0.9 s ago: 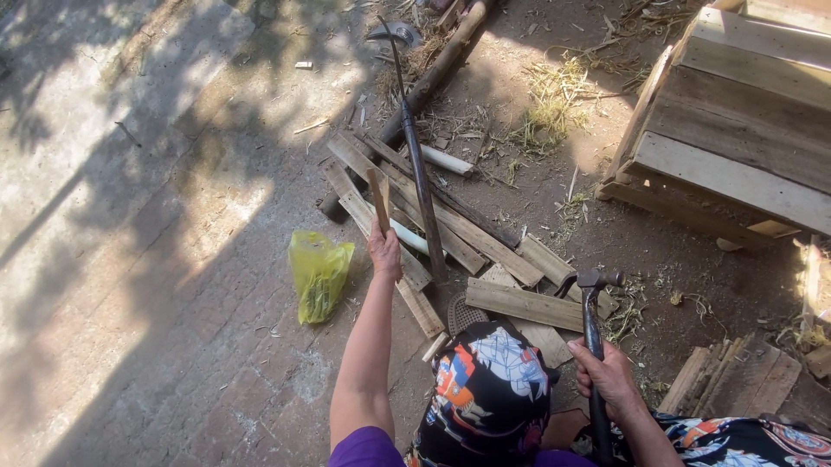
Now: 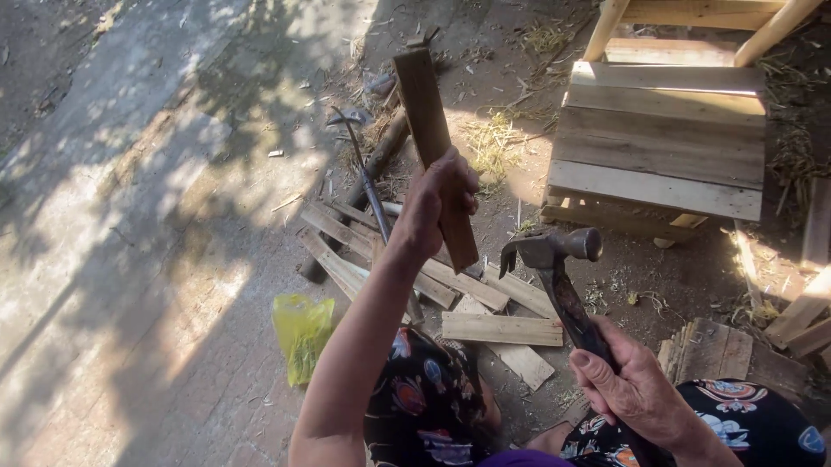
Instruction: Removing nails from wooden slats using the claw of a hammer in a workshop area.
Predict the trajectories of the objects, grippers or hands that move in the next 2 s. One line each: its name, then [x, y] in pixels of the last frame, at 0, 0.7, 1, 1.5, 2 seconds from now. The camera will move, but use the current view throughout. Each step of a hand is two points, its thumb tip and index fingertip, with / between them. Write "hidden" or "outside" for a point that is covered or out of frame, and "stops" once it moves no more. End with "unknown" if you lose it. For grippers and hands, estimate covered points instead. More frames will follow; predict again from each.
short brown wooden slat: [435, 158] [454, 175] [448, 181] [459, 187] [457, 190]
claw hammer with black handle: [580, 324] [563, 306] [555, 317] [549, 323] [561, 328]
left hand: [453, 157]/[462, 174] [465, 161]/[477, 188] [458, 161]/[469, 187] [472, 167]/[474, 195] [475, 170]/[475, 203]
right hand: [578, 357]/[560, 331] [568, 344]/[558, 329] [559, 345]/[547, 328] [554, 351]/[558, 337] [560, 361]/[556, 361]

